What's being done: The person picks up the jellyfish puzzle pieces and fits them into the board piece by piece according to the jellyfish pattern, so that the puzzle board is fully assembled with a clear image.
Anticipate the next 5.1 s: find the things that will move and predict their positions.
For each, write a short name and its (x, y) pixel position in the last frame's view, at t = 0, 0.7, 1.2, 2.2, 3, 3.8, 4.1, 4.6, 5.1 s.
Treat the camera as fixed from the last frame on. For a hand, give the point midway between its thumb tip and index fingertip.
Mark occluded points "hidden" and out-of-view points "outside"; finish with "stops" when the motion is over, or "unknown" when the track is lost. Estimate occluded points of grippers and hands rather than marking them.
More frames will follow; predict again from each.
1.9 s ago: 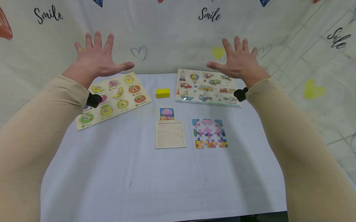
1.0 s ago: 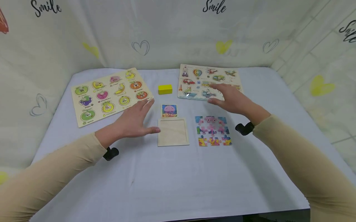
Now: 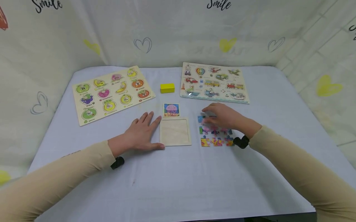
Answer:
blue corner jigsaw piece with pink right side: (201, 120) (200, 120) (183, 121) (166, 123) stops
right hand: (207, 117) (205, 120) (188, 119) (172, 121) (174, 124) (187, 120) (205, 116) (217, 117) (219, 119)

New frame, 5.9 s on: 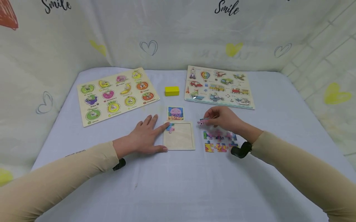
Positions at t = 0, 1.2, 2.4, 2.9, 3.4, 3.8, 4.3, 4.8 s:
pink jigsaw piece with jellyfish eyes: (203, 122) (177, 127) stops
right hand: (210, 122) (185, 126) stops

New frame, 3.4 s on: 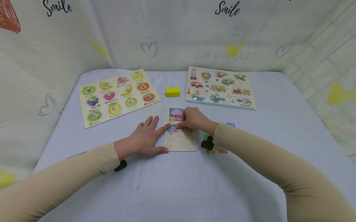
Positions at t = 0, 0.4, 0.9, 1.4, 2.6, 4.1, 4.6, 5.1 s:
right hand: (184, 127) (184, 127) (182, 127) (185, 127) (186, 113) (203, 113) (230, 120) (236, 126)

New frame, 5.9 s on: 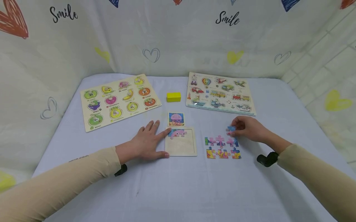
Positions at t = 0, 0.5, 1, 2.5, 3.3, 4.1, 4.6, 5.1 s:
blue corner jigsaw piece with pink left side: (231, 130) (217, 124) (198, 127) (188, 133) stops
right hand: (236, 131) (222, 123) (204, 126) (194, 132) (193, 132) (193, 132) (203, 127) (216, 135)

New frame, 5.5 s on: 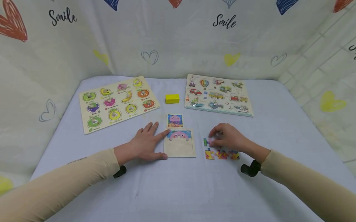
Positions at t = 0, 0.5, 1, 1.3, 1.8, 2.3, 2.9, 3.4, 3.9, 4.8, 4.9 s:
green and pink edge jigsaw piece: (207, 142) (207, 142) (206, 141) (202, 138) (184, 140) (172, 142) stops
right hand: (214, 142) (214, 143) (213, 140) (208, 137) (192, 138) (180, 141) stops

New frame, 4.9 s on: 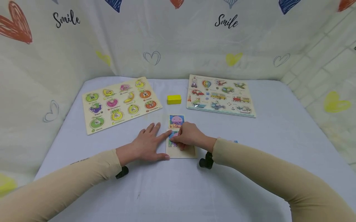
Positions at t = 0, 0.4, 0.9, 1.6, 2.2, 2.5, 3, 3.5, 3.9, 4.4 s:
pink jigsaw piece with tentacles: hidden hidden hidden (221, 144) (221, 144) (221, 142) (220, 141) (215, 138) (200, 134) (184, 142)
right hand: (179, 142) (179, 142) (180, 141) (213, 132) (225, 142) (224, 143) (224, 142) (219, 138) (204, 135) (189, 139)

